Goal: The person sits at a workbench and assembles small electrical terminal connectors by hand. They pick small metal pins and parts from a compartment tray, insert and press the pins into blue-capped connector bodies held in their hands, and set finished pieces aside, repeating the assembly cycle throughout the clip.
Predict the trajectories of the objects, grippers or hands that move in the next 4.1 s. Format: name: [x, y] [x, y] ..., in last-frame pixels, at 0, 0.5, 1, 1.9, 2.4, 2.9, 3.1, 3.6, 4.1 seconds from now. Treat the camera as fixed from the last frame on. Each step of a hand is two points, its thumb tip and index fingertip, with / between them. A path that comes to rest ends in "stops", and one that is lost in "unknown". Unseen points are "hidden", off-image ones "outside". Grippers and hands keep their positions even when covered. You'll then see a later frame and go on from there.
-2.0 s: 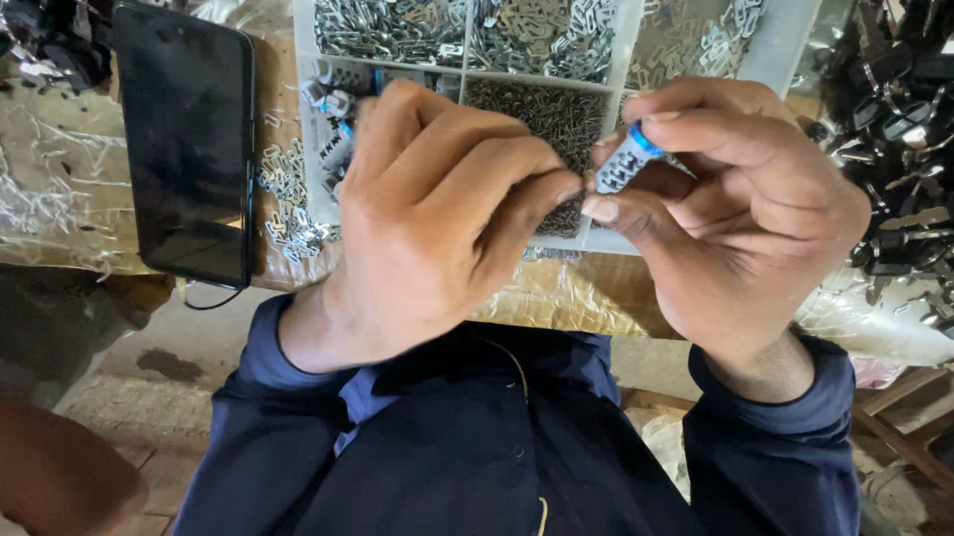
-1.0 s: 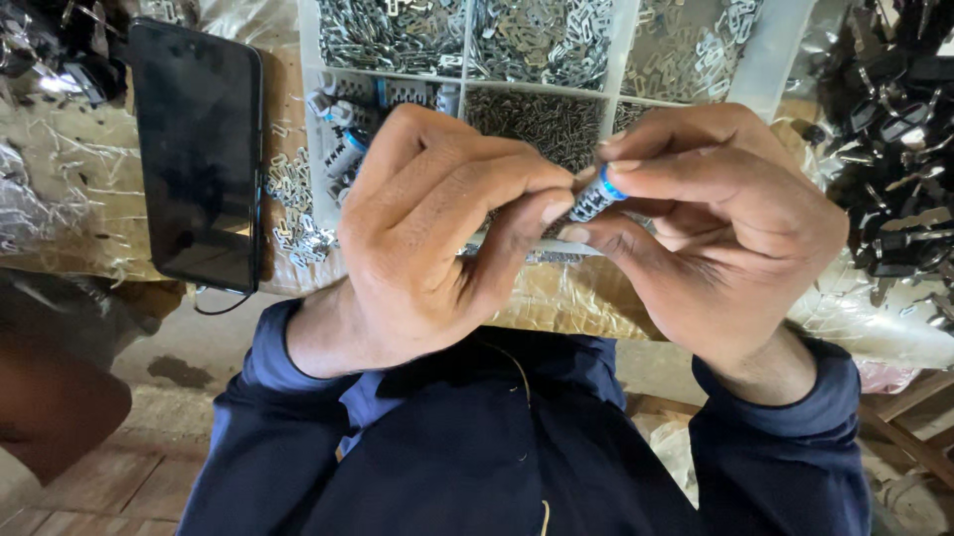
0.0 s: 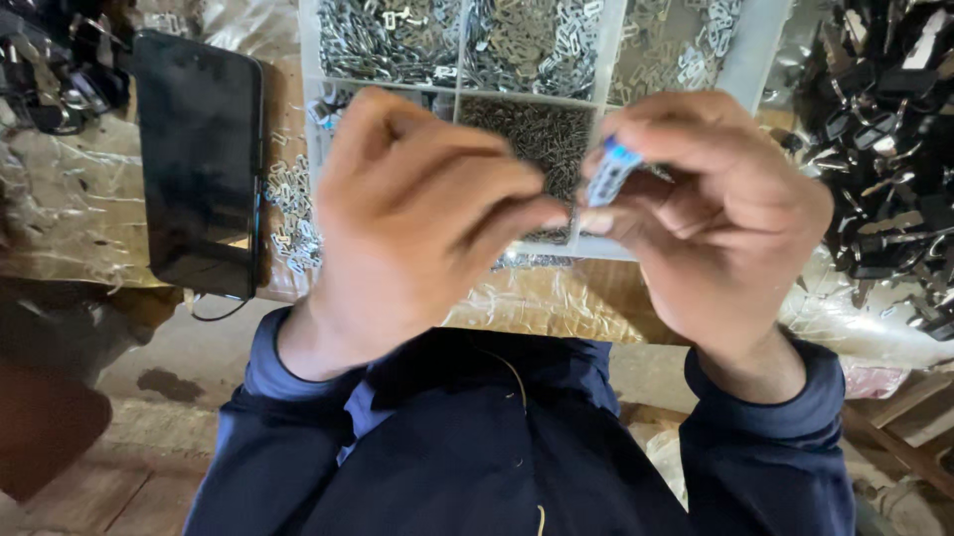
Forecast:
grey lock cylinder with blue cap: [611, 173] [593, 195] [603, 172] [592, 215] [578, 213] [595, 180] [583, 197] [585, 215] [607, 177]
left hand: [548, 236]/[517, 193] [553, 195]/[546, 168] [538, 172]/[534, 161] [552, 230]/[540, 214] [551, 228]/[532, 208] [524, 180]/[529, 157] [545, 192]/[542, 170] [564, 218]/[541, 200] [537, 190]/[533, 173]
right hand: [602, 192]/[620, 152] [592, 199]/[617, 156] [588, 185]/[622, 138] [568, 214]/[614, 194] [573, 219]/[600, 195] [595, 194]/[621, 149] [584, 199]/[608, 166] [572, 226]/[599, 198] [602, 195]/[632, 150]

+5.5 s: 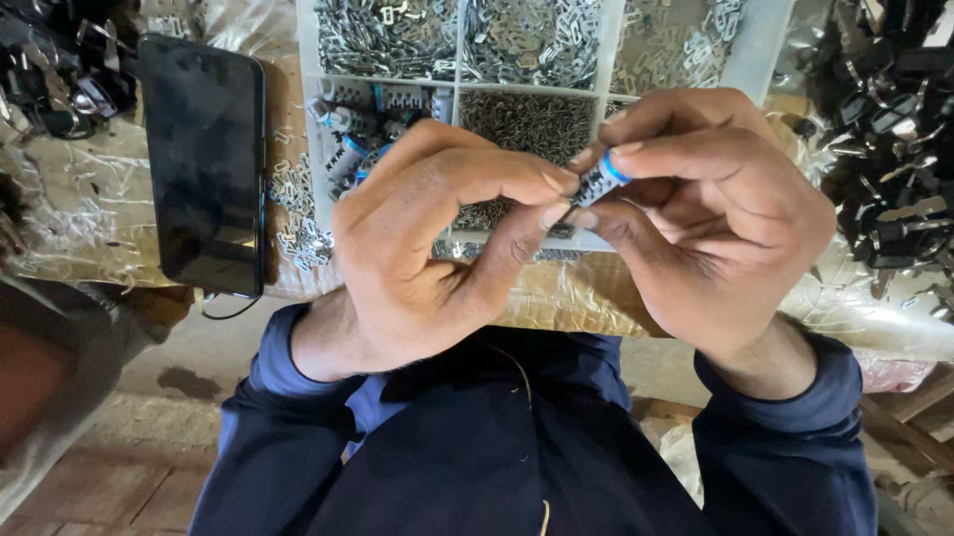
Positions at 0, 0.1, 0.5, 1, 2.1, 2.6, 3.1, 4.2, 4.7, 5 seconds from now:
grey lock cylinder with blue cap: [599, 179] [598, 186] [590, 192] [589, 194] [623, 415] [684, 383] [780, 324] [493, 397] [492, 371] [499, 371]
pair of black-headed keys on a ring: hidden hidden hidden hidden hidden [545, 371] [714, 301] stops
left hand: [557, 199]/[550, 180] [558, 202]/[544, 187] [550, 202]/[541, 184] [539, 193]/[512, 159] unknown
right hand: [595, 186]/[621, 139] [592, 190]/[618, 154] [600, 197]/[617, 159] [602, 202]/[615, 167] [623, 419]/[641, 404] [684, 394]/[705, 384] [785, 347]/[825, 331] [506, 403]/[504, 378] [501, 396]/[501, 356] [497, 396]/[509, 349]

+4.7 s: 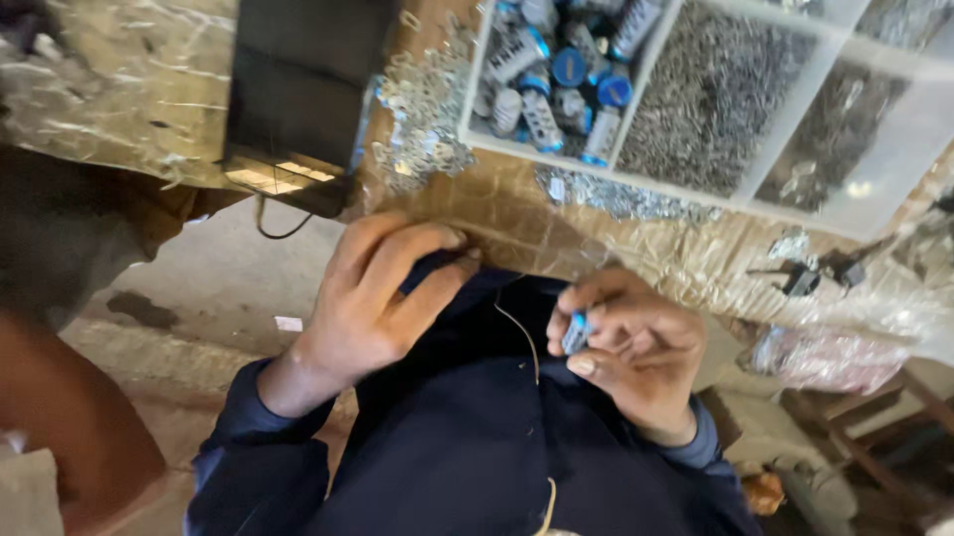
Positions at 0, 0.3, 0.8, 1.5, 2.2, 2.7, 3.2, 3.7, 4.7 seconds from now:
grey lock cylinder with blue cap: [575, 332] [576, 334] [576, 360] [584, 363] [629, 349] [644, 342] [707, 377] [711, 390] [548, 350]
left hand: [464, 275]/[466, 245] [519, 330]/[517, 320] [573, 369]/[591, 358] [596, 372]/[602, 318] [543, 264]/[581, 250] [646, 361]/[661, 352] [692, 311]/[725, 267] [660, 308]/[701, 276] [536, 352]/[535, 308]
right hand: [578, 359]/[593, 318] [565, 358]/[596, 311] [576, 376]/[590, 343] [589, 380]/[595, 341] [628, 376]/[640, 327] [623, 374]/[650, 327] [706, 407]/[721, 362] [705, 414]/[722, 368] [559, 369]/[559, 332]

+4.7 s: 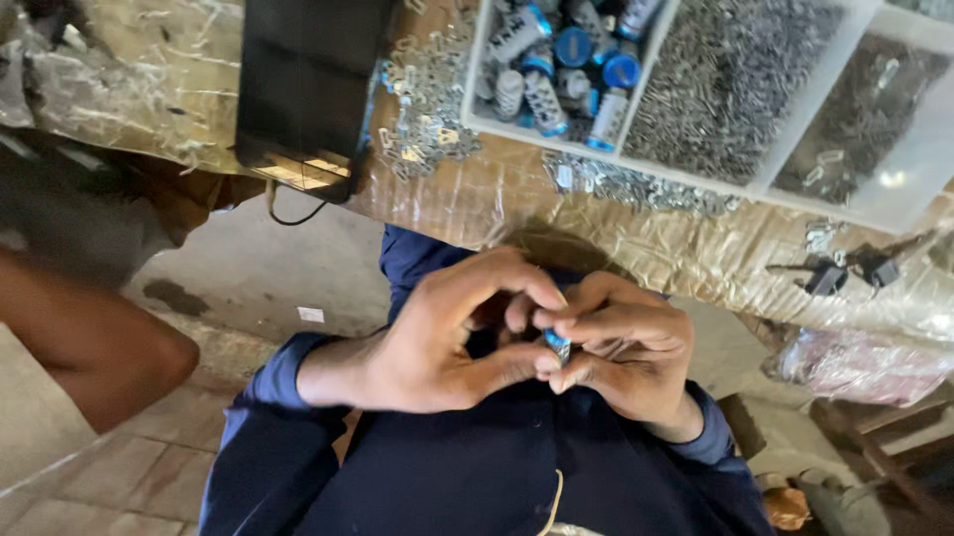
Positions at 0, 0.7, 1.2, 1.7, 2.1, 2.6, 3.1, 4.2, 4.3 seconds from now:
grey lock cylinder with blue cap: [558, 344] [592, 344] [616, 333] [576, 389] [657, 359] [644, 343] [651, 340] [640, 331] [634, 335]
left hand: [543, 345]/[543, 299] [480, 261]/[485, 214] [563, 330]/[572, 329] [582, 383]/[616, 342] [552, 293]/[591, 254] [542, 296]/[568, 280] [589, 312]/[594, 307] [544, 295]/[557, 287] [545, 299]/[556, 296]
right hand: [569, 364]/[569, 326] [588, 363]/[601, 317] [613, 356]/[640, 305] [584, 400]/[592, 355] [641, 384]/[674, 333] [627, 369]/[665, 324] [625, 360]/[672, 310] [625, 355]/[662, 309] [617, 355]/[657, 311]

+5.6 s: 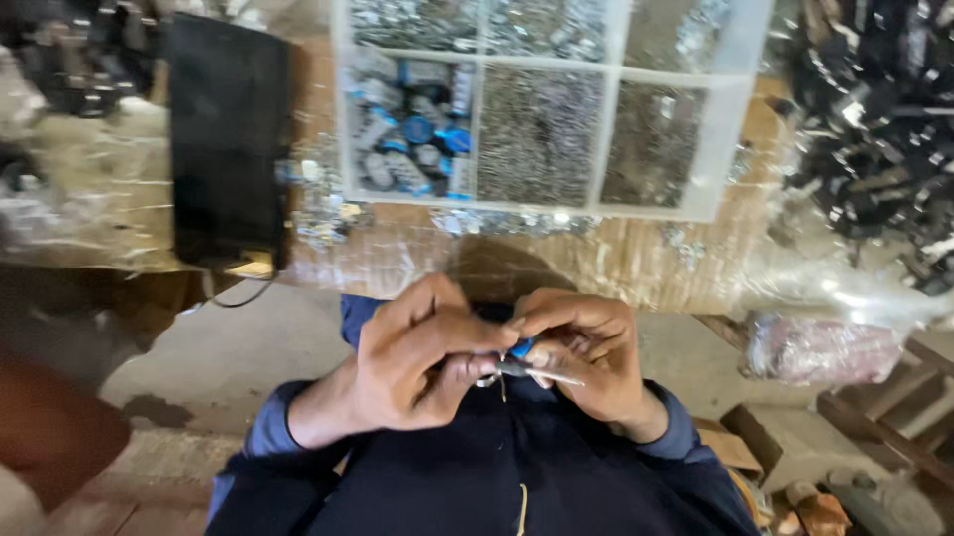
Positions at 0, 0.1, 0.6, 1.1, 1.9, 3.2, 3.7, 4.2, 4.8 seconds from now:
grey lock cylinder with blue cap: [520, 350] [502, 364] [509, 357] [560, 382] hidden hidden hidden hidden hidden
pair of black-headed keys on a ring: [510, 371] [461, 385] [477, 402] [580, 442] hidden hidden hidden hidden hidden
grey lock cylinder with blue cap: hidden hidden hidden hidden hidden [632, 87] [620, 129] [600, 147] [587, 159]
left hand: [482, 354]/[487, 341] [451, 363]/[454, 350] [451, 389]/[468, 372] [540, 427]/[562, 434] [403, 154]/[382, 67] [548, 148]/[544, 127] [552, 152]/[553, 133] [580, 165]/[573, 142] [578, 166]/[549, 141]
right hand: [545, 352]/[532, 332] [516, 359]/[501, 341] [523, 361]/[511, 338] [577, 386]/[555, 361] [634, 263]/[663, 208] [657, 101]/[645, 61] [637, 128]/[636, 83] [587, 165]/[617, 106] [583, 173]/[603, 123]

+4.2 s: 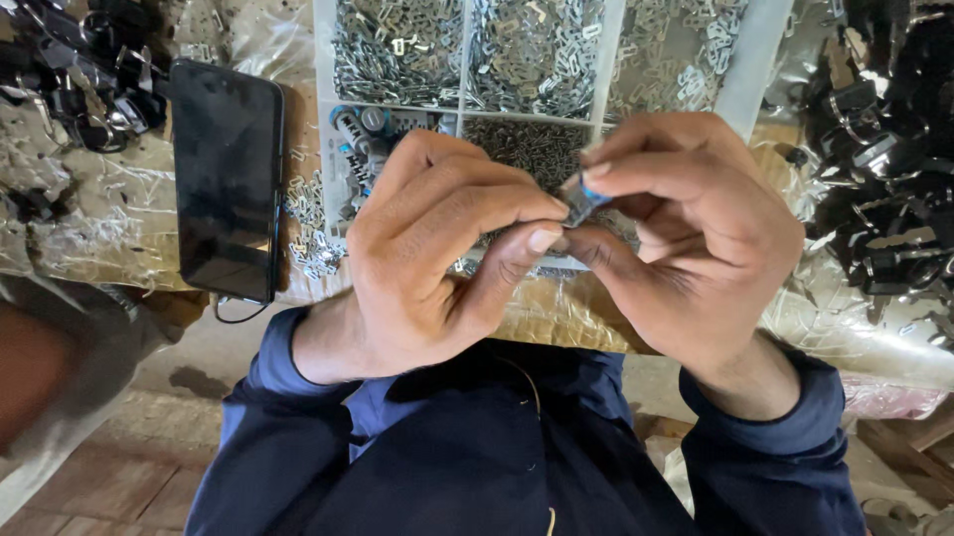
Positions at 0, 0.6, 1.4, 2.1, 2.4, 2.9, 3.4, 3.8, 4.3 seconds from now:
grey lock cylinder with blue cap: [583, 201] [571, 210] [573, 206] [595, 190] [582, 200] [565, 216] [586, 191] [579, 208] [605, 174]
left hand: [555, 224]/[547, 203] [555, 223]/[523, 200] [563, 221]/[540, 203] [537, 196]/[527, 180] [543, 220]/[534, 203] [558, 227]/[533, 206] [556, 215]/[546, 193] [558, 228]/[535, 207] [533, 198]/[510, 176]
right hand: [571, 216]/[599, 163] [569, 221]/[585, 178] [571, 233]/[591, 184] [603, 200]/[614, 153] [586, 212]/[596, 161] [585, 207]/[588, 187] [587, 205]/[610, 149] [587, 217]/[600, 186] [592, 201]/[629, 141]

